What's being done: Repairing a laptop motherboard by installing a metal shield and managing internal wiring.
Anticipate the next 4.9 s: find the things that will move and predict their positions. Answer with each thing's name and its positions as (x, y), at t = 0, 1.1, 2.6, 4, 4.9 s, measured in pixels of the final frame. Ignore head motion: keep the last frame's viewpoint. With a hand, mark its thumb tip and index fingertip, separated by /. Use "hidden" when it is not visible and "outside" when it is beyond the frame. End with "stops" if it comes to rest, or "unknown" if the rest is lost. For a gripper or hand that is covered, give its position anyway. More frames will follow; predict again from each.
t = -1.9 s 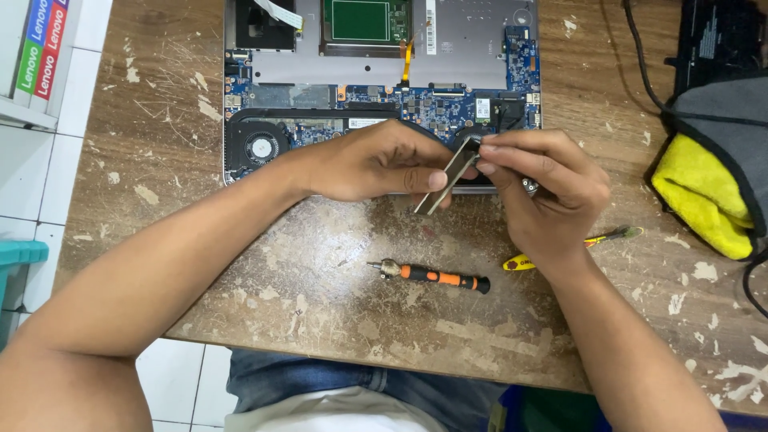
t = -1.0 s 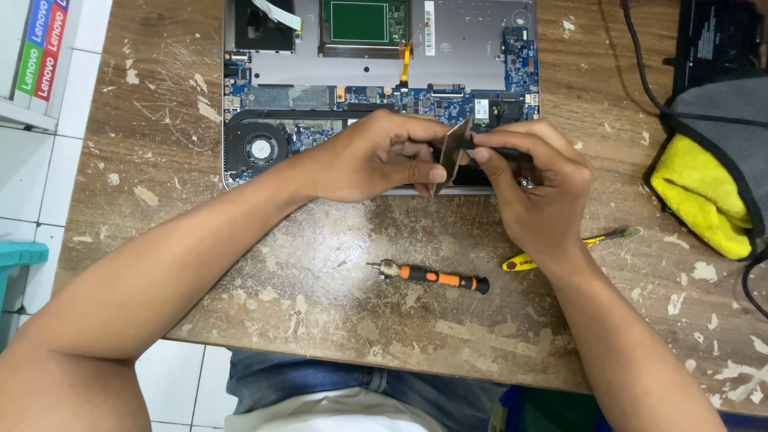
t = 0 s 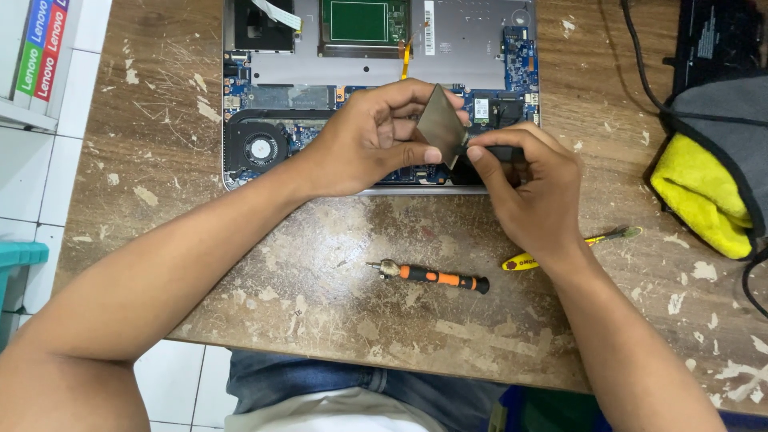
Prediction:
thin rectangular metal plate: (442, 126) (441, 127) (452, 160) (454, 166) (444, 130)
black flat ribbon cable: (502, 154) (495, 160) (495, 171) (500, 176) (493, 179)
left hand: (443, 156)/(458, 108) (444, 160)/(442, 119) (450, 201)/(461, 164) (452, 207)/(464, 168) (446, 158)/(461, 112)
right hand: (472, 148)/(471, 145) (464, 162)/(461, 155) (473, 174)/(469, 163) (468, 176)/(470, 162) (453, 169)/(452, 162)

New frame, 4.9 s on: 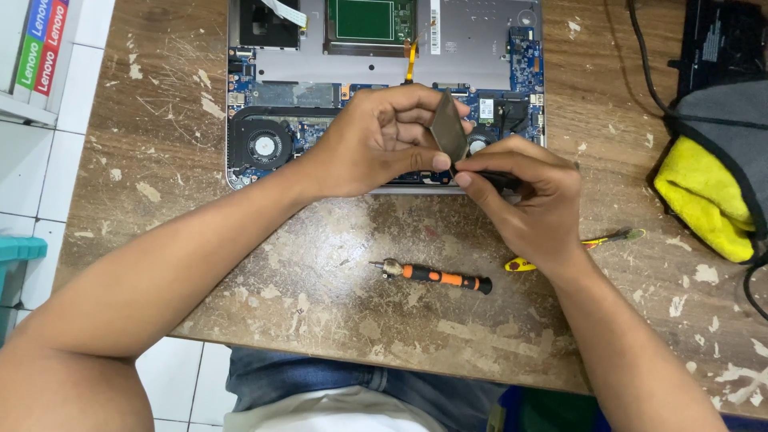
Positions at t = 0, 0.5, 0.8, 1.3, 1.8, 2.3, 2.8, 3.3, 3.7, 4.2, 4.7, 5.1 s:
thin rectangular metal plate: (449, 131) (449, 123) (449, 127) (451, 134) (457, 156) (453, 172) (451, 159) (449, 164) (441, 166) (444, 175) (452, 175) (455, 177)
black flat ribbon cable: (497, 180) (495, 182) (498, 179) (502, 174) (506, 168) (521, 164) (524, 164) (521, 168) (515, 169) (512, 174) (506, 165) (513, 185)
left hand: (451, 159)/(466, 112) (449, 156)/(463, 103) (450, 154)/(466, 103) (449, 161)/(468, 114) (451, 180)/(475, 141) (453, 180)/(473, 168) (444, 145)/(447, 194) (444, 143)/(430, 198) (440, 136)/(432, 197) (447, 155)/(484, 167) (451, 182)/(499, 131) (451, 191)/(499, 137)
right hand: (457, 170)/(456, 163) (458, 168)/(454, 165) (461, 164)/(457, 160) (469, 155)/(464, 150) (473, 150)/(471, 148) (487, 144)/(490, 139) (487, 141)/(492, 137) (480, 146)/(485, 142) (480, 146)/(481, 143) (480, 150)/(480, 152) (487, 155)/(509, 146) (475, 162)/(488, 169)

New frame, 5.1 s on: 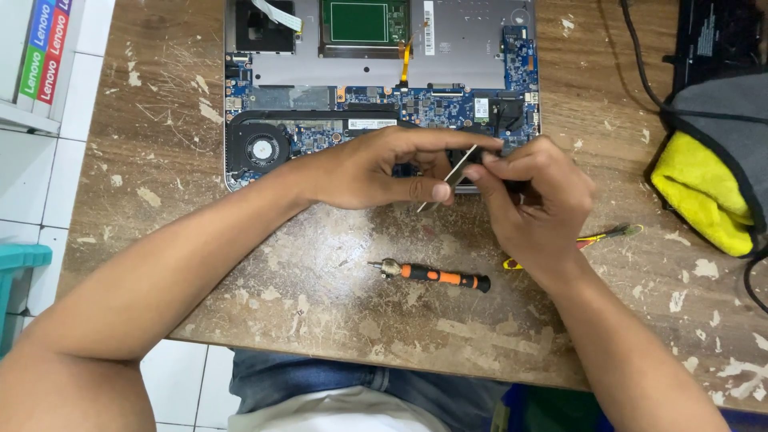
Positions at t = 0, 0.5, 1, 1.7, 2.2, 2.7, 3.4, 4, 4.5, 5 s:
black flat ribbon cable: (509, 184) (508, 187) (512, 183) (513, 172) (508, 176) (505, 171) (508, 157) (513, 158) (511, 160) (507, 166)
left hand: (448, 190)/(494, 136) (449, 203)/(497, 143) (449, 207)/(497, 146) (449, 198)/(492, 130) (455, 209)/(490, 139) (457, 205)/(487, 134) (456, 192)/(481, 122) stops
right hand: (471, 161)/(484, 168) (467, 166)/(486, 174) (480, 160)/(497, 165) (481, 150)/(496, 159) (474, 149)/(489, 154) (472, 153)/(482, 145) (485, 151)/(482, 138) (490, 144)/(497, 137) (484, 148)/(491, 141) (482, 159)/(489, 150)

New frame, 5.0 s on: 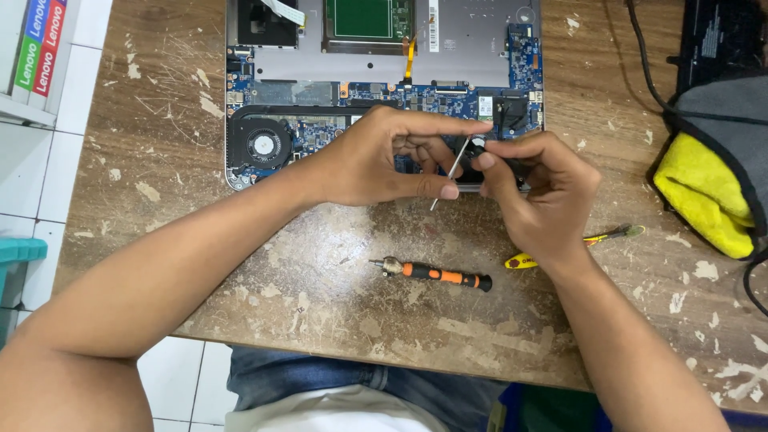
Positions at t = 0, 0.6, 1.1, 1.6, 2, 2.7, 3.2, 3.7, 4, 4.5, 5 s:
thin rectangular metal plate: (451, 173) (450, 170) (452, 170) (451, 169) (452, 167) (451, 168) (452, 168) (450, 172) (451, 169) (448, 158) (450, 173)
black flat ribbon cable: (511, 166) (505, 169) (505, 167) (509, 167) (503, 175) (506, 170) (501, 180) (502, 175) (500, 178) (497, 175) (504, 170)
left hand: (461, 194)/(489, 123) (460, 194)/(493, 127) (457, 196)/(491, 126) (457, 190)/(488, 119) (456, 188)/(485, 118) (456, 189)/(485, 121) (457, 191)/(483, 122) (460, 195)/(486, 128) (457, 192)/(482, 124) (452, 188)/(475, 121) (454, 190)/(481, 137)
right hand: (486, 158)/(493, 149) (486, 163)/(490, 156) (483, 161)/(488, 152) (484, 152)/(490, 147) (477, 162)/(483, 161) (481, 155)/(487, 152) (472, 161)/(475, 167) (480, 155)/(481, 161) (478, 159)/(478, 161) (472, 165)/(475, 163) (479, 158)/(484, 158)

